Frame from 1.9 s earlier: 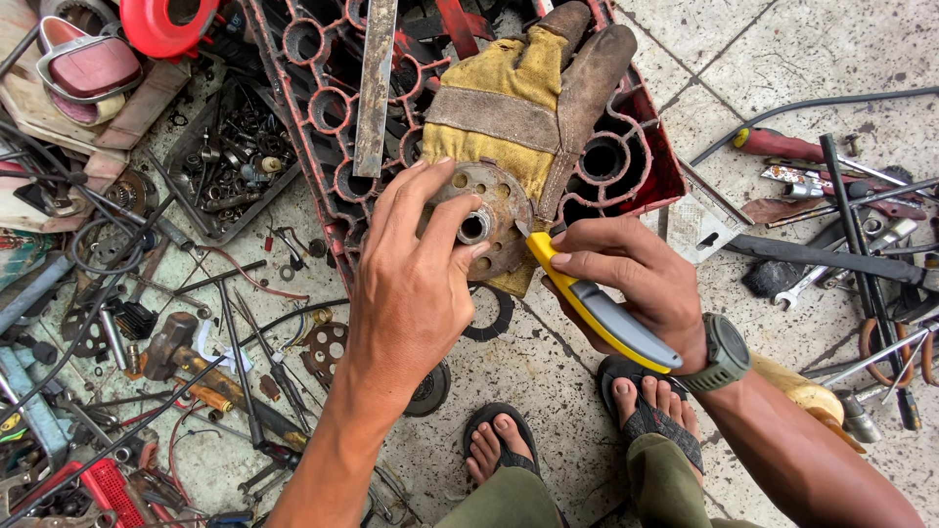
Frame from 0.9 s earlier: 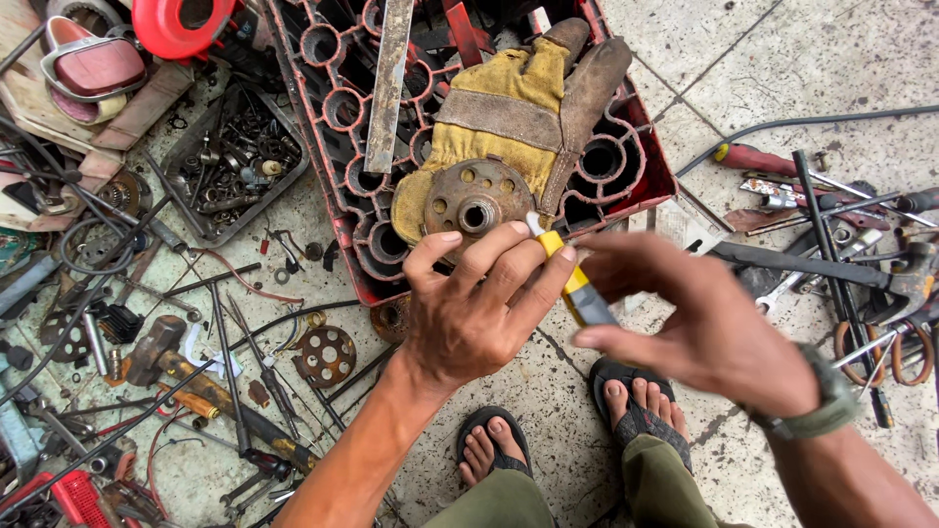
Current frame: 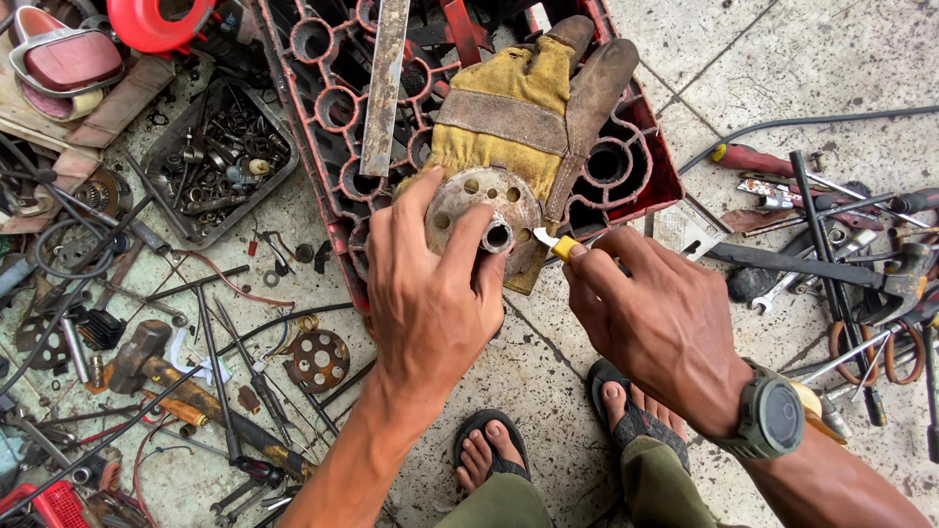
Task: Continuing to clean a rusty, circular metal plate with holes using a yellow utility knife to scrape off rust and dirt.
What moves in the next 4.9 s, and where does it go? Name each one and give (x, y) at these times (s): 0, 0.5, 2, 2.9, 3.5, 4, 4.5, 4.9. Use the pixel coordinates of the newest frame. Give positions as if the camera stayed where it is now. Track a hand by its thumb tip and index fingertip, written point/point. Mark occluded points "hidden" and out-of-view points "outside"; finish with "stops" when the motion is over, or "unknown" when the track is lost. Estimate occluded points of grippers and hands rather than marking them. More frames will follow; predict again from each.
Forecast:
rusty circular metal plate with holes: (484, 224) (488, 223) (502, 252) (497, 241) (508, 220) (556, 225) stops
yellow and gray utility knife: (584, 260) (585, 256) (579, 247) (584, 255) (616, 232) (643, 258) (634, 260) (633, 258)
left hand: (499, 248)/(486, 209) (499, 241)/(490, 205) (521, 267)/(457, 203) (522, 261)/(458, 182) (501, 234)/(521, 196) (531, 232)/(570, 212) (529, 224)/(570, 208) (531, 222)/(568, 209)
right hand: (578, 266)/(587, 270) (571, 256)/(592, 272) (559, 251)/(587, 262) (567, 261)/(595, 269) (596, 238)/(597, 220) (615, 250)/(640, 262) (604, 261)/(637, 277) (606, 253)/(635, 271)

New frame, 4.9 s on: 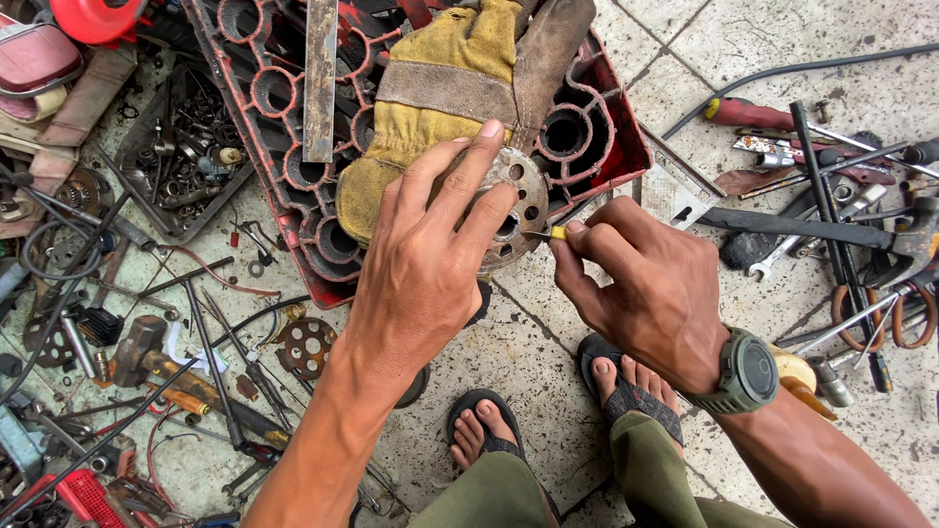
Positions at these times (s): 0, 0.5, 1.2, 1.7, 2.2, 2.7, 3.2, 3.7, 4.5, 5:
yellow and gray utility knife: (585, 241) (595, 246) (587, 231) (577, 233) (576, 221) stops
left hand: (465, 210)/(505, 193) (454, 211)/(501, 194) (452, 219)/(501, 192) (448, 218)/(496, 196) (443, 222)/(496, 194) (453, 212)/(492, 195) (447, 215)/(491, 199) (454, 223)/(493, 193) (455, 228)/(487, 196) (448, 226)/(480, 198)
right hand: (557, 236)/(587, 255) (563, 238)/(595, 257) (554, 227)/(590, 246) (543, 231)/(579, 250) (540, 218)/(577, 238) (541, 212)/(575, 231) (535, 208)/(570, 228) (534, 209)/(573, 227) (538, 221)/(579, 235) (536, 221)/(581, 235)

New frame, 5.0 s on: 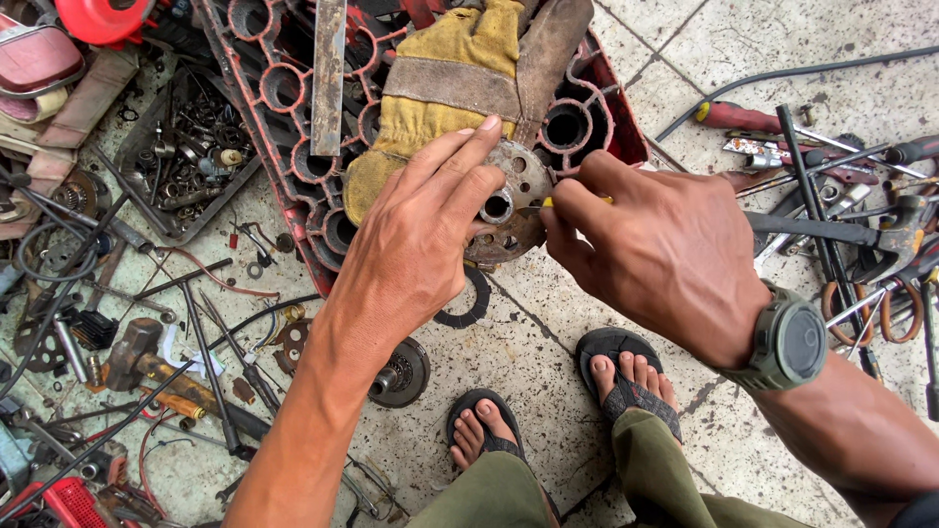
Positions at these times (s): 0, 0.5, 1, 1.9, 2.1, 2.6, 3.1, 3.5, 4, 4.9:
rusty circular metal plate with holes: (494, 201) (496, 205) (513, 244) (479, 252) (487, 246) (492, 242) (456, 219) (460, 210) stops
yellow and gray utility knife: (582, 204) (582, 254) (652, 304) (585, 305) (594, 301) (602, 293) (604, 237) (581, 237) (570, 239) (580, 232)
left hand: (460, 213)/(493, 183) (473, 218)/(500, 185) (515, 274)/(496, 210) (398, 247)/(449, 212) (534, 317)/(471, 225) (544, 303)/(500, 239) (430, 251)/(487, 210) (433, 251)/(494, 209) (445, 254)/(499, 215) (437, 248)/(496, 215)
right hand: (546, 207)/(590, 221) (553, 246)/(568, 237) (629, 246)/(580, 249) (532, 272)/(540, 285) (543, 262)/(545, 286) (548, 260)/(558, 277) (576, 250)/(595, 226) (556, 249)/(562, 224) (551, 245)/(551, 223) (552, 237)/(557, 222)

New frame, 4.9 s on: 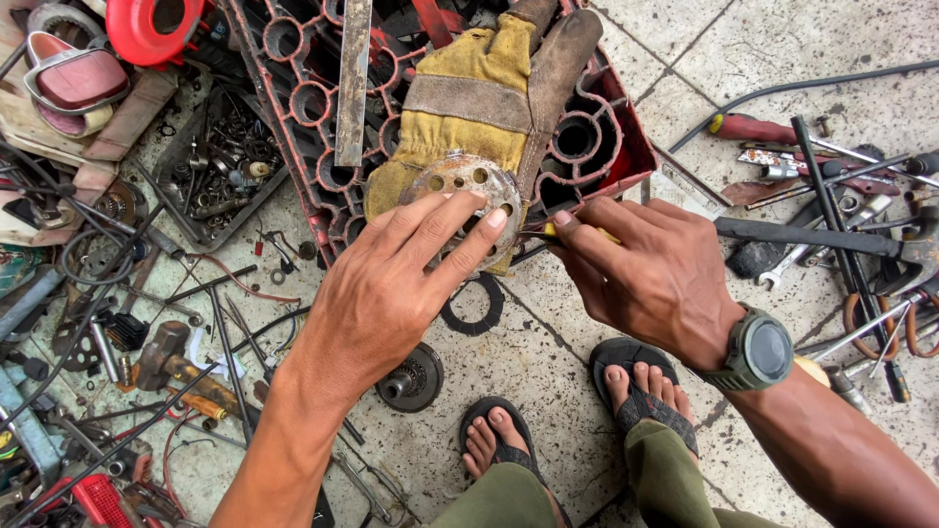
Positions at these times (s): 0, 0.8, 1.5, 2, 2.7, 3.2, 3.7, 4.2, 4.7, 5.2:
rusty circular metal plate with holes: (465, 214) (464, 212) (465, 217) (460, 216) (433, 213) (427, 222) (421, 181) (435, 177) (439, 191) (461, 199)
yellow and gray utility knife: (581, 235) (582, 234) (584, 232) (645, 204) (647, 187) (595, 89) (470, 103) (476, 142) (497, 155) (500, 235)
left hand: (441, 249)/(497, 217) (448, 253)/(497, 220) (450, 253)/(499, 224) (433, 261)/(430, 175) (392, 184)/(388, 163) (395, 195)/(389, 178) (439, 219)/(354, 198) (415, 227)/(393, 204) (408, 232)/(406, 209) (429, 245)/(438, 225)
right hand: (554, 240)/(558, 225) (559, 239)/(558, 224) (560, 240)/(562, 226) (612, 212)/(631, 189) (622, 203)/(632, 173) (556, 109)/(569, 89) (458, 133)/(459, 104) (460, 167)/(454, 142) (477, 173)/(477, 122) (482, 256)/(491, 239)

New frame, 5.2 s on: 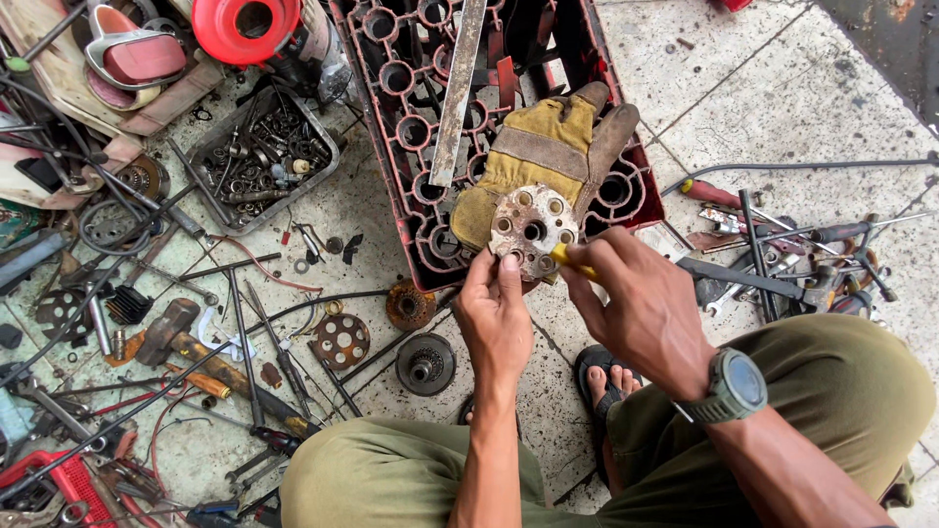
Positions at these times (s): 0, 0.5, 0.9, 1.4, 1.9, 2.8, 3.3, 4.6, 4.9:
rusty circular metal plate with holes: (534, 232) (542, 235) (541, 237) (542, 232) (546, 229) (548, 230) stops
left hand: (509, 263)/(509, 248) (505, 249)/(522, 255) (510, 251)/(524, 259) (510, 252)/(522, 257) (511, 246)/(521, 253) (518, 253)/(529, 264) (522, 259)/(532, 272) (526, 253)/(529, 271) (530, 255)/(533, 272)
right hand: (565, 277)/(572, 266) (556, 272)/(574, 284) (557, 255)/(572, 276) (560, 256)/(576, 272) (564, 251)/(583, 270) (570, 257)/(589, 278) (568, 255)/(584, 273) (568, 253)/(589, 274) (575, 244)/(596, 266)

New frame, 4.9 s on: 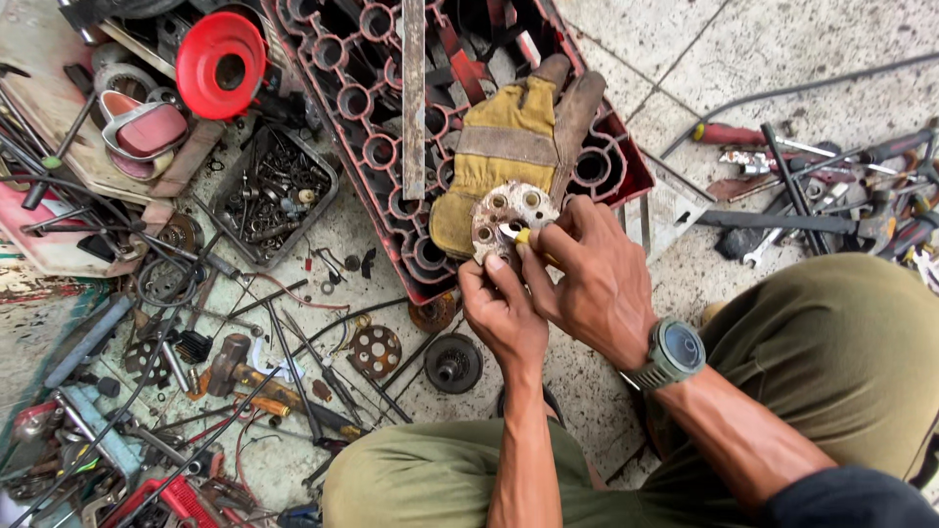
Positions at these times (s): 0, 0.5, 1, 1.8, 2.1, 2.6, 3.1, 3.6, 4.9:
left hand: (493, 258)/(503, 273) (499, 258)/(509, 271) (505, 258)/(513, 272) (504, 257)/(514, 268) (507, 264)/(512, 272) (511, 264)/(502, 246) (499, 263)/(502, 261) stops

